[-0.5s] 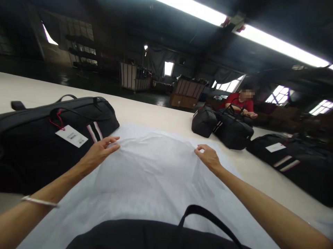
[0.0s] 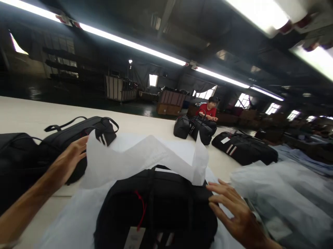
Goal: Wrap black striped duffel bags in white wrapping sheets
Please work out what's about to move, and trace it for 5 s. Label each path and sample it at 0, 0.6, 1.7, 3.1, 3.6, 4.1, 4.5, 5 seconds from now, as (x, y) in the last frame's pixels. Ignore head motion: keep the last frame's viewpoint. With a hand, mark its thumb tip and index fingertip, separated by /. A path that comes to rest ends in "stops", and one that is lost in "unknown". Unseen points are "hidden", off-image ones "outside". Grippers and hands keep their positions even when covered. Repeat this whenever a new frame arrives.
white wrapping sheet: (151, 159) (167, 173) (160, 206) (170, 220) (166, 218) (172, 226) outside outside
left hand: (87, 139)/(106, 138) (143, 172)/(141, 176) (110, 235)/(114, 225) (175, 227)/(184, 195) (170, 221)/(182, 194) (172, 217)/(183, 193) (170, 203)/(177, 180) (174, 198)/(177, 175)
right hand: (215, 201)/(211, 199) (207, 165)/(209, 167) (211, 239)/(204, 247) (213, 227)/(211, 226) (233, 203)/(233, 203) outside (199, 225)/(197, 217) outside

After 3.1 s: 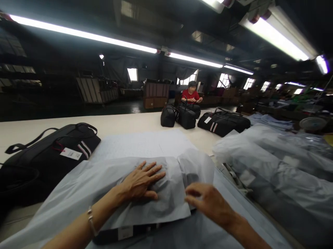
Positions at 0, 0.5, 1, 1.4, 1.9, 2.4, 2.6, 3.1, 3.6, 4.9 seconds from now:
white wrapping sheet: (156, 197) (155, 197) (157, 201) (163, 232) (151, 240) outside outside (170, 248) (167, 223) (148, 241)
left hand: (158, 200)/(165, 174) (155, 197)/(164, 173) (157, 193)/(165, 172) (155, 184)/(160, 163) (158, 179)/(160, 159) (158, 179)/(160, 160) (157, 178)/(160, 161) (157, 182)/(158, 161) (157, 185)/(158, 162) unknown
right hand: (188, 191)/(188, 191) (208, 169)/(209, 169) (211, 222)/(211, 222) (181, 193)/(182, 188) outside outside outside outside (228, 239)/(228, 247) (162, 152)/(165, 153)

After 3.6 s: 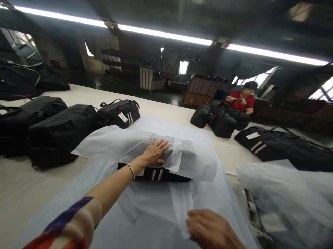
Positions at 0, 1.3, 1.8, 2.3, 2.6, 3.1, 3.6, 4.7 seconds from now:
white wrapping sheet: (156, 183) (144, 190) (142, 188) (144, 169) (146, 149) (151, 152) (157, 152) (158, 151)
right hand: (194, 221)/(190, 224) (175, 140)/(179, 143) (174, 140)/(178, 143) (174, 140)/(176, 143) (176, 140)/(177, 141) (177, 138)/(177, 139) (184, 135)/(184, 135) (201, 133)/(205, 134)

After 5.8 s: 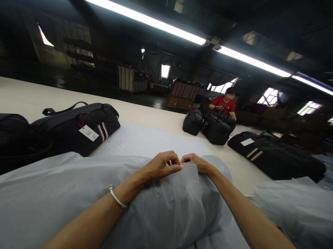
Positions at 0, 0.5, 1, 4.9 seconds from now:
white wrapping sheet: (156, 207) (157, 206) (159, 214) (149, 217)
left hand: (180, 167)/(178, 169) (182, 169)/(181, 171) (181, 169)/(178, 171) (183, 175)/(179, 175)
right hand: (180, 166)/(182, 167) (182, 167)/(183, 167) (202, 161)/(204, 164) unknown

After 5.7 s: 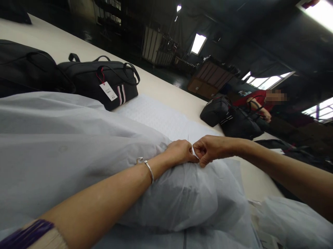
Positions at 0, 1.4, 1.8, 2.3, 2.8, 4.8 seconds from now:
white wrapping sheet: (159, 183) (169, 186) (144, 186) (140, 193) (144, 184) (174, 197)
left hand: (199, 163)/(192, 159) (192, 159)/(190, 157) (189, 144)/(193, 145) (97, 150)/(104, 136) (94, 130)/(97, 128) (123, 146)/(117, 141)

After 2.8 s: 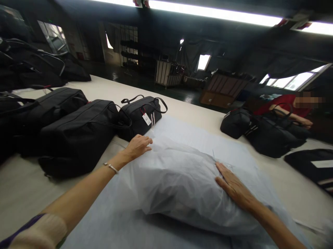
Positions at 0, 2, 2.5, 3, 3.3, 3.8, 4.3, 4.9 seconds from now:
white wrapping sheet: (190, 187) (216, 197) (212, 193) (205, 197) (197, 195) (181, 182) (179, 180) (176, 185)
left hand: (152, 147)/(152, 146) (177, 157)/(171, 154) (171, 157)/(170, 152) (169, 154)/(170, 150) (168, 154)/(169, 150) (167, 153)/(169, 151) (168, 154)/(170, 152) (168, 151)/(175, 150)

